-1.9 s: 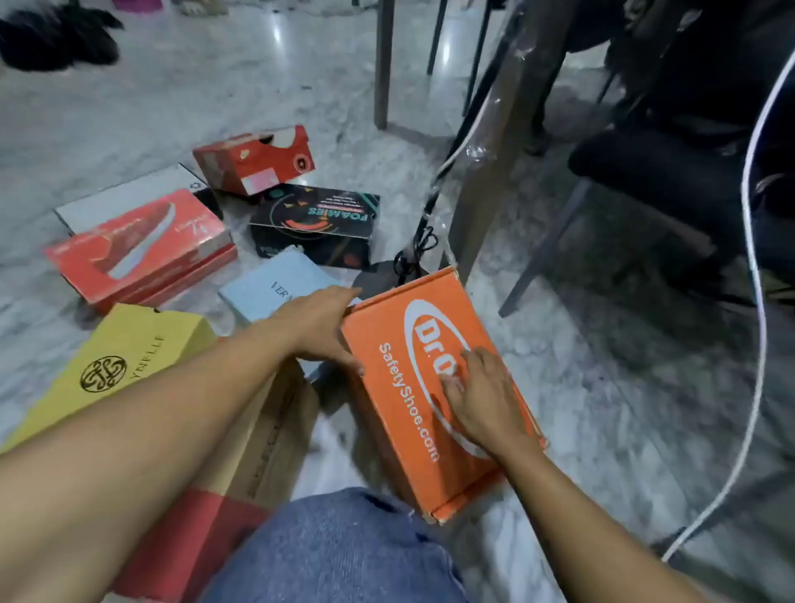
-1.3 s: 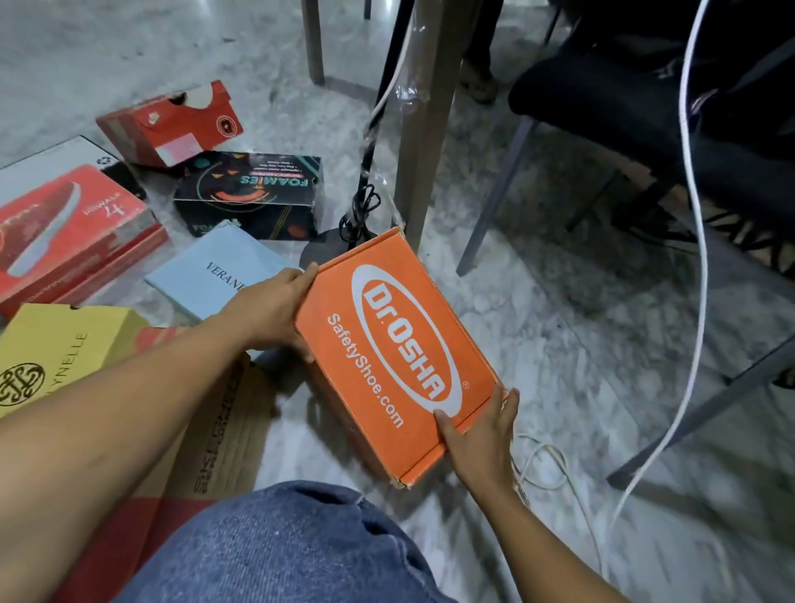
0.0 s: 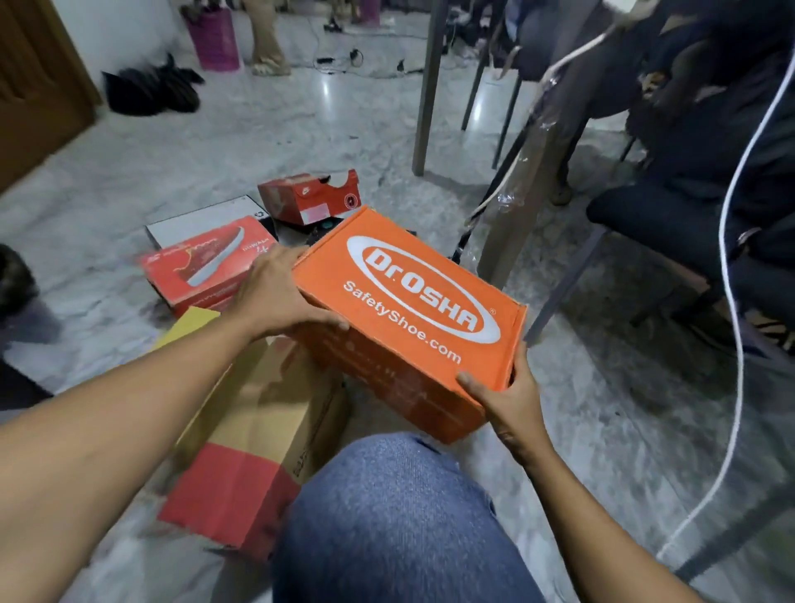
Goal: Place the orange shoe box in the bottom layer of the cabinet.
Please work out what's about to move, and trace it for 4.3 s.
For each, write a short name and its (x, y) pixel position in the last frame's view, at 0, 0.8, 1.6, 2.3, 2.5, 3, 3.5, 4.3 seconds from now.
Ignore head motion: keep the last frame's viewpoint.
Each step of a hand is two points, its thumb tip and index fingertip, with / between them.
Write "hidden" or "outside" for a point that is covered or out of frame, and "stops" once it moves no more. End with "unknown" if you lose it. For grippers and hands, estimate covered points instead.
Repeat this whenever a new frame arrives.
orange Dr.Osha shoe box: (407, 321) (12, 290) hidden outside outside outside outside outside
left hand: (354, 325)/(315, 246) outside unknown
right hand: (458, 374)/(498, 328) (166, 336)/(242, 189) unknown

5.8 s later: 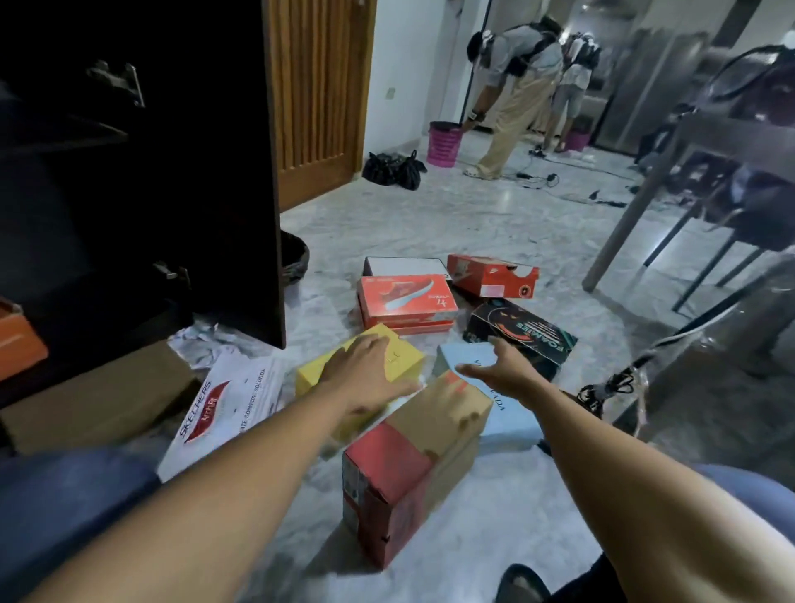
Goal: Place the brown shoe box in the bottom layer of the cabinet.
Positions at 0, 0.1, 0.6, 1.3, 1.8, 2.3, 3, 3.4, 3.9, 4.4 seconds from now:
brown and red Skechers shoe box: (416, 463) (416, 463) (416, 443) (394, 474) (378, 470) (383, 447) (23, 298) outside outside outside
left hand: (422, 380)/(386, 330) (429, 429)/(390, 376) (388, 474)/(353, 418) (331, 457)/(312, 432) (353, 558)/(316, 483) (362, 510)/(319, 453) outside outside outside outside
right hand: (459, 370)/(488, 339) (451, 408)/(482, 361) (443, 432)/(460, 397) (436, 433)/(459, 424) (436, 538)/(439, 466) (436, 496)/(460, 438) (128, 305)/(181, 245) (51, 293)/(99, 251) outside/(6, 275) outside

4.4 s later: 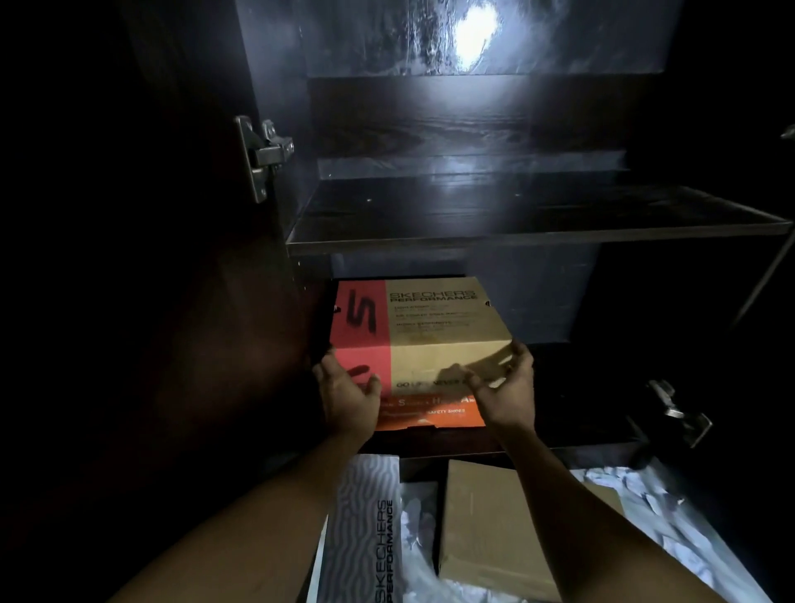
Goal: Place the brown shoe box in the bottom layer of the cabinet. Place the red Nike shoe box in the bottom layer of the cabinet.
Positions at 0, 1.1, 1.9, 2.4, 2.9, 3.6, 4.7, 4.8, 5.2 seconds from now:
left hand: (375, 381)/(335, 353) (472, 398)/(425, 341) unknown
right hand: (459, 373)/(506, 340) (553, 400)/(596, 347) unknown

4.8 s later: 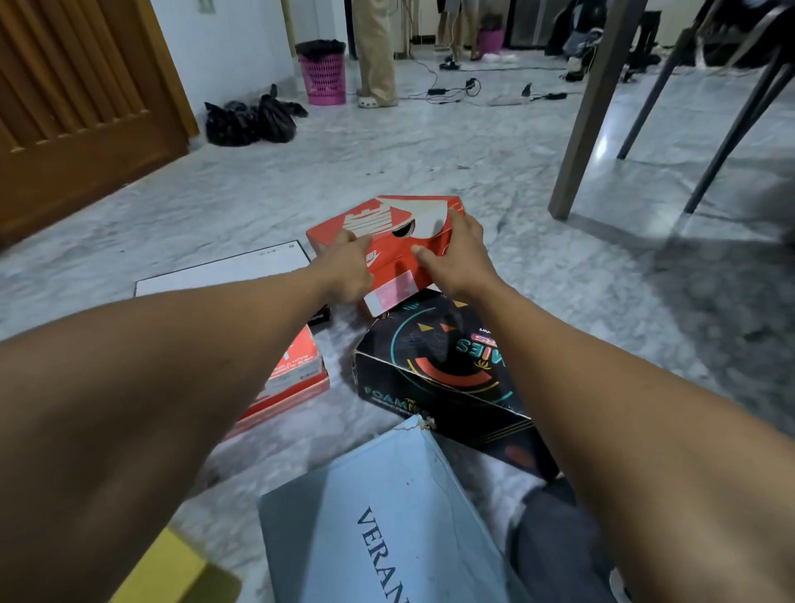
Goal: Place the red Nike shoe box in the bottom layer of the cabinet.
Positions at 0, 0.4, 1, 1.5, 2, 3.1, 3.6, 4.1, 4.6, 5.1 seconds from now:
red Nike shoe box: (391, 246) (389, 250) (418, 259) (310, 171) hidden hidden hidden hidden hidden hidden
left hand: (370, 274)/(363, 233) (369, 282)/(362, 245) (389, 300)/(366, 275) (266, 266)/(171, 189) unknown
right hand: (414, 246)/(453, 208) (408, 240)/(458, 190) (430, 305)/(483, 258) (359, 260)/(432, 163) unknown

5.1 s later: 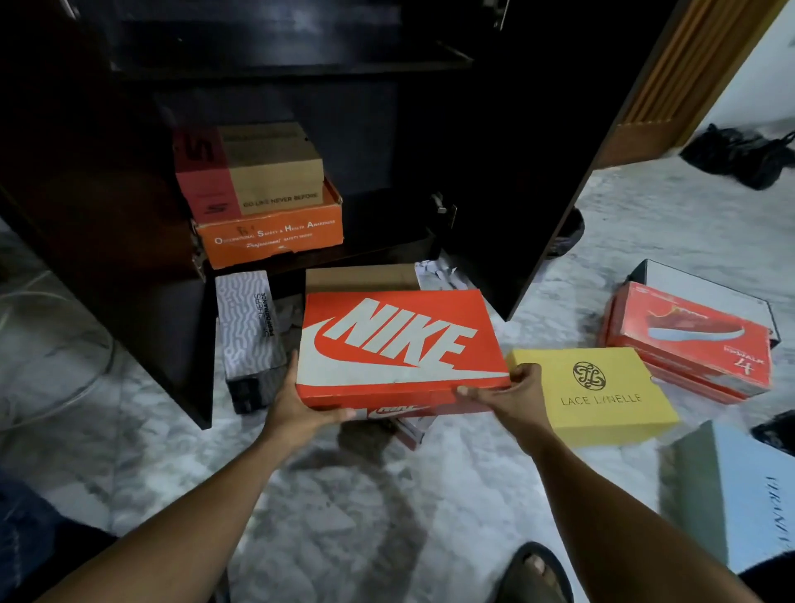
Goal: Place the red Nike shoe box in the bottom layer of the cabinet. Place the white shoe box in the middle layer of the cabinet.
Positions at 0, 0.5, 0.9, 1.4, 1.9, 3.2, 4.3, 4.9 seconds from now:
red Nike shoe box: (400, 351) (387, 301) (337, 111) (301, 140) (266, 131) (240, 126) stops
white Skechers ArchFit shoe box: (412, 430) (412, 430) (412, 430) (412, 430) (412, 430) (412, 430) (412, 430) (456, 311)
left hand: (357, 415)/(324, 355) (334, 345)/(300, 286) (261, 164)/(204, 82) (251, 173)/(207, 137) (226, 162)/(170, 150) (241, 143)/(178, 104) (390, 385)/(365, 325) (384, 411)/(379, 361)
right hand: (460, 395)/(503, 369) (458, 351)/(481, 295) (436, 167)/(483, 93) (358, 159)/(382, 123) (314, 136)/(359, 126) (311, 145)/(345, 124) (437, 401)/(475, 368) (415, 426)/(449, 376)

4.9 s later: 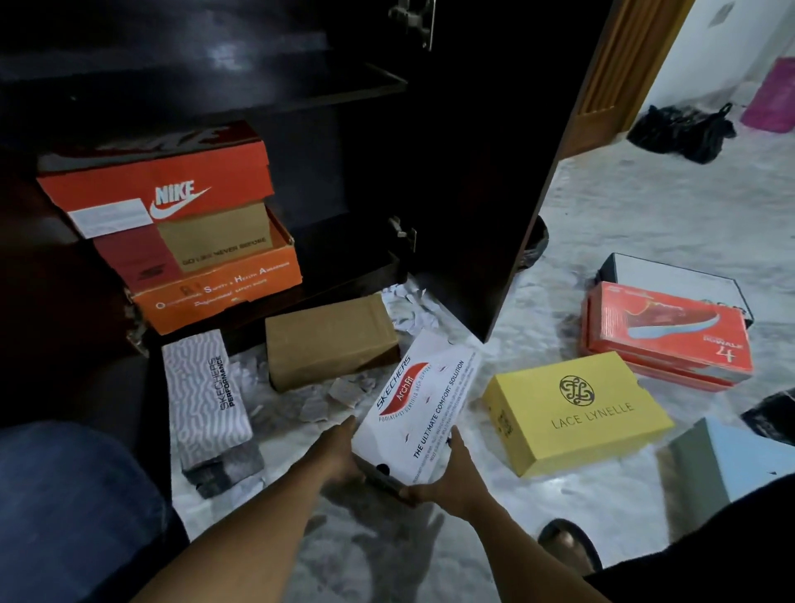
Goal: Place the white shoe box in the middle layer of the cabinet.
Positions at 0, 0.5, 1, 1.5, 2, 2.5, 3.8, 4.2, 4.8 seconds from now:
white Skechers ArchFit shoe box: (417, 410) (424, 418) (421, 419) (406, 415) (386, 404) (400, 430) (368, 98) (345, 42) (337, 21)
left hand: (367, 475)/(355, 415) (404, 489)/(396, 424) (387, 482)/(390, 421) (373, 469)/(332, 439) (332, 447)/(307, 425) (364, 484)/(309, 417) (296, 68)/(235, 31) (346, 46)/(295, 23) (337, 57)/(304, 28)
right hand: (402, 493)/(432, 425) (414, 493)/(451, 420) (406, 508)/(441, 436) (399, 486)/(417, 464) (430, 426)/(461, 385) (435, 480)/(460, 426) (412, 116)/(455, 81) (390, 78)/(402, 53) (367, 74)/(375, 28)

